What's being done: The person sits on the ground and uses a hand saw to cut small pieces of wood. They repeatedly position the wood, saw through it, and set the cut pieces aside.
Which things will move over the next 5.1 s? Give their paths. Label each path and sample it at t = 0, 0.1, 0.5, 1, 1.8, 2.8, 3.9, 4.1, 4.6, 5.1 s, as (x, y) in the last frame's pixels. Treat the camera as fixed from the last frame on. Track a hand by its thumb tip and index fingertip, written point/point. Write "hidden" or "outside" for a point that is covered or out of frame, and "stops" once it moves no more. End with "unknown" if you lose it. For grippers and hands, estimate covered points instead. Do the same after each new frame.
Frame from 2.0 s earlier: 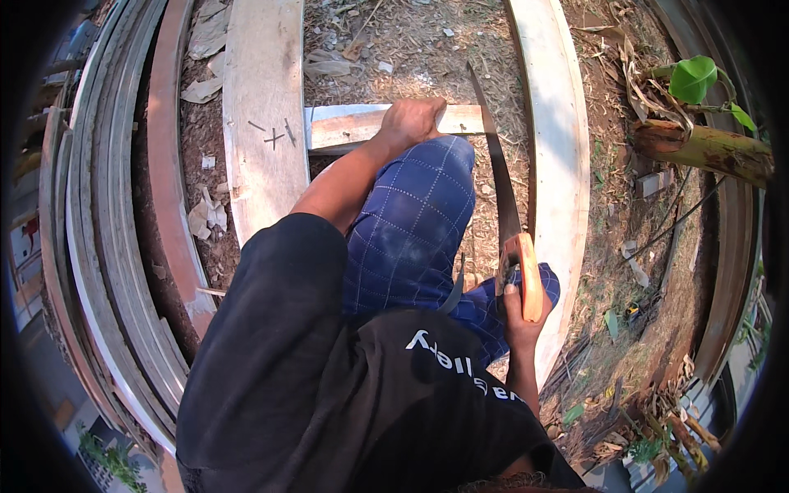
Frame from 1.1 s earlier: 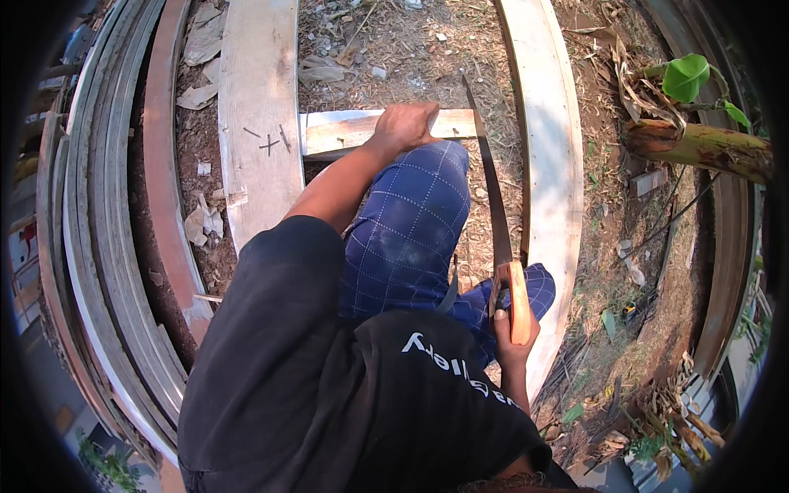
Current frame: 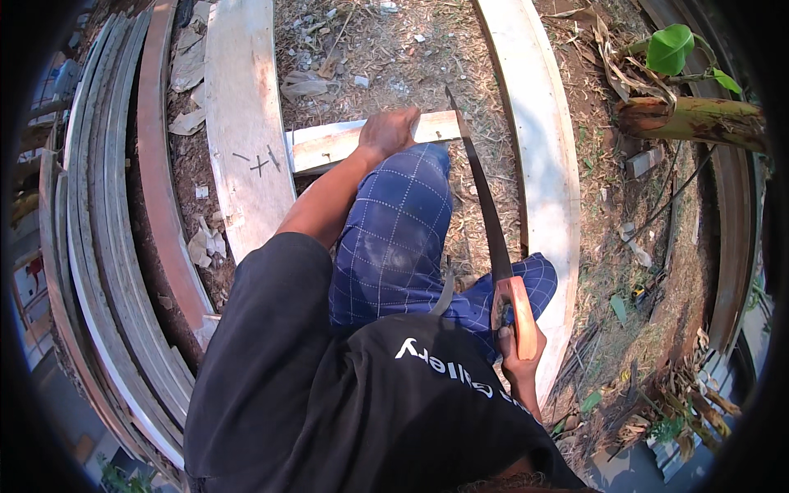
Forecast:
hand saw with orange handle: (496, 240) (500, 250) (485, 202) (475, 150) (492, 233) (473, 127) (476, 122) (494, 252) (491, 239) (489, 208)
right hand: (502, 315)/(514, 284) (505, 323)/(513, 295) (492, 267)/(502, 239) (485, 209)/(490, 198) (498, 301)/(504, 279) (484, 182)/(486, 180) (479, 189)/(481, 188) (493, 333)/(501, 306) (487, 303)/(493, 279) (480, 269)/(486, 255)

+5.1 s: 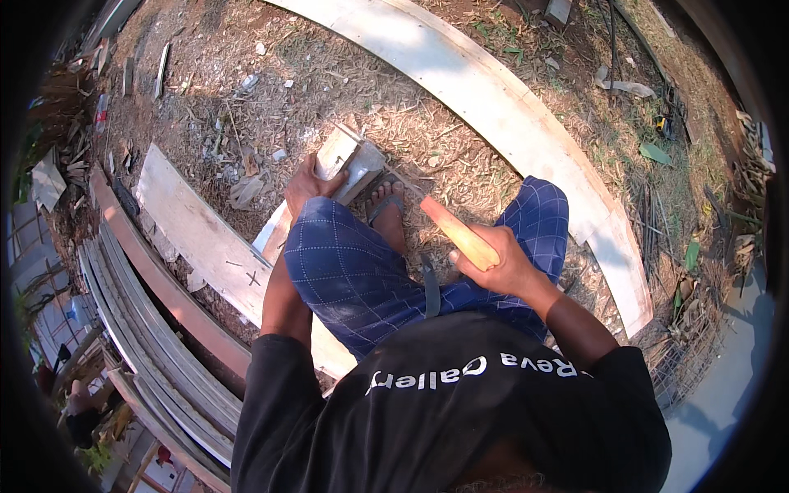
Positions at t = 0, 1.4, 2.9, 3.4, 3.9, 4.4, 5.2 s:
hand saw with orange handle: (417, 192) (373, 145) (357, 139) (381, 145) (392, 160) (405, 141) (433, 167)
short pale wooden batten: (306, 191) (307, 183) (304, 185) (307, 176) (312, 177) (307, 174) (611, 79)
left hand: (347, 174)/(317, 165) (350, 172)/(321, 155) (356, 162)/(323, 145) (354, 164)/(322, 147) (352, 163)/(320, 149) (336, 168)/(303, 144) (634, 89)/(605, 40)
right hand: (449, 252)/(449, 233) (403, 199)/(408, 191) (379, 182)/(390, 176) (406, 202)/(414, 199) (421, 225)/(426, 215) (454, 199)/(445, 187) (591, 156)/(631, 123)

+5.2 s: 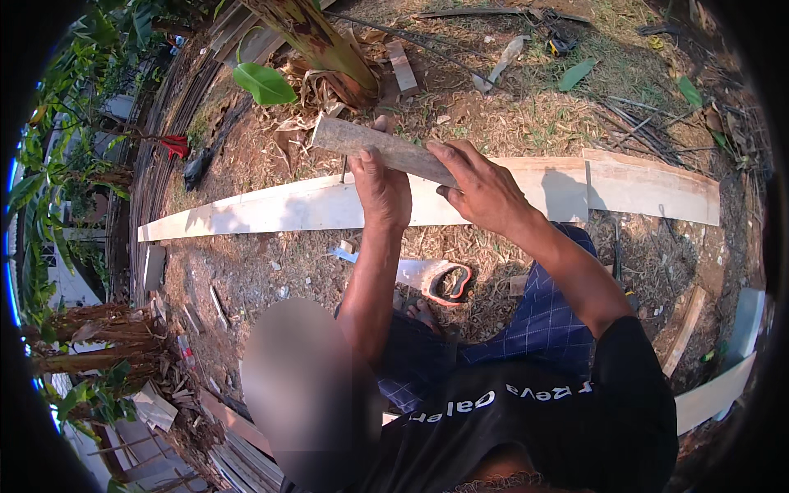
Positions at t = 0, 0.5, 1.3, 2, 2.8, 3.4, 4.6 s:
short pale wooden batten: (385, 149) (623, 225) (529, 228) (536, 229) (544, 228) (538, 226) (545, 221)
long white wooden board: (345, 203) (345, 203) (345, 203) (345, 203) (345, 203) (503, 199) (504, 211)
left hand: (373, 155)/(369, 125) (496, 218)/(488, 212) (477, 236)/(478, 237) (482, 243)/(476, 231) (553, 208)/(560, 200) (574, 207)/(579, 198) (569, 206)/(579, 200)
right hand: (448, 193)/(435, 144) (644, 253)/(643, 226) (567, 233)/(579, 218) (581, 233)/(591, 229) (574, 233)/(591, 219) (569, 227)/(584, 213) (579, 220)/(584, 208)

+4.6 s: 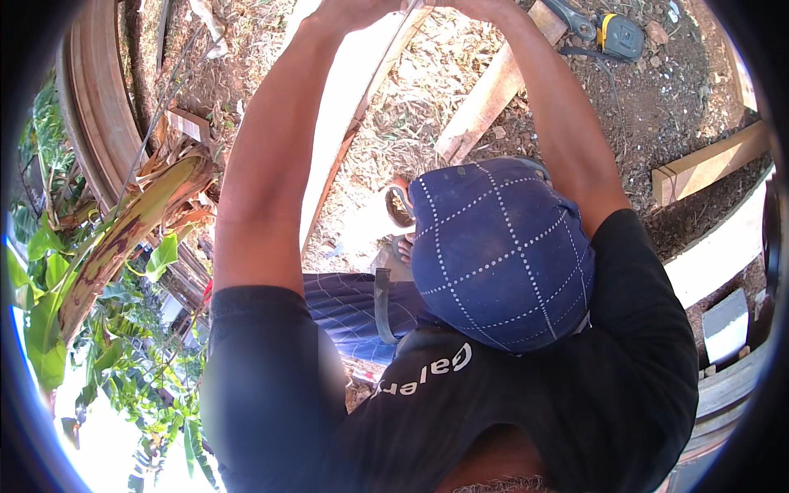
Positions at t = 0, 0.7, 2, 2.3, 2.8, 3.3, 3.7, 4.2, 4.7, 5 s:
short pale wooden batten: (397, 49) (398, 45) outside outside outside stops
long white wooden board: (335, 111) (328, 110) (279, 175) (279, 163) stops
left hand: (395, 4)/outside (377, 19)/outside (314, 75)/(286, 61) (319, 91)/(289, 82) (327, 93)/(294, 83) (329, 92)/(299, 82) (327, 91)/(297, 81) (330, 87)/(302, 73) (255, 137)/(253, 122) (315, 217)/(317, 209)
right hand: outside outside outside outside outside (429, 5)/outside (446, 12)/outside (521, 125)/(527, 97) (544, 118)/(548, 96) (550, 107)/(554, 85)

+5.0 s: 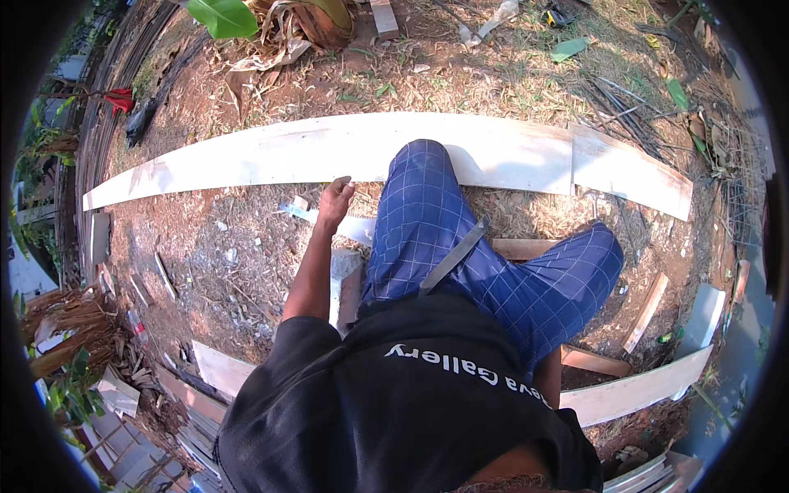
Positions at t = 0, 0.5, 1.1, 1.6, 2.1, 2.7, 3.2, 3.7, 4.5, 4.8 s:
left hand: (353, 184)/(349, 179) (336, 221)/(334, 218) (299, 241)/(302, 241) (299, 277)/(302, 280) (275, 220)/(277, 225) (312, 192)/(309, 197) (350, 194)/(349, 193) (356, 211)/(355, 209) (297, 239)/(298, 238) (418, 215)/(410, 179)
right hand: (535, 278)/(540, 271) (546, 277)/(550, 270) (555, 272)/(558, 265) (559, 285)/(563, 275) (581, 286)/(584, 282) (537, 297)/(538, 293) (537, 287)/(538, 281) unknown

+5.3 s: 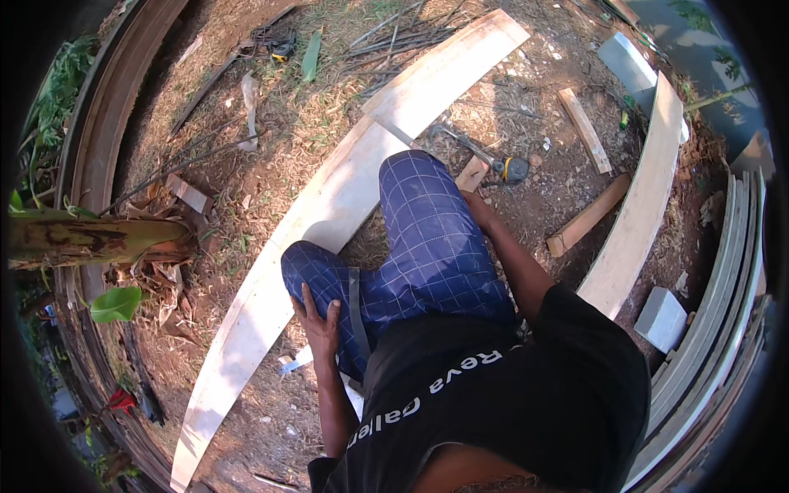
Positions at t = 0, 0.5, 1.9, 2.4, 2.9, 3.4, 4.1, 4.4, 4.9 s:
left hand: (337, 301)/(303, 284) (319, 302)/(292, 285) (295, 340)/(286, 333) (329, 250)/(313, 234) (347, 265)/(330, 240) (346, 261)/(337, 253) (353, 241)/(349, 240) (346, 240)/(350, 235) (335, 248)/(341, 242)
right hand: (451, 204)/(446, 200) (459, 219)/(459, 212) (439, 140)/(433, 134) (412, 158)/(411, 144) (418, 159)/(416, 144) (408, 163)/(401, 142) (417, 158)/(407, 137) (422, 156)/(412, 139) (414, 154)/(404, 143)

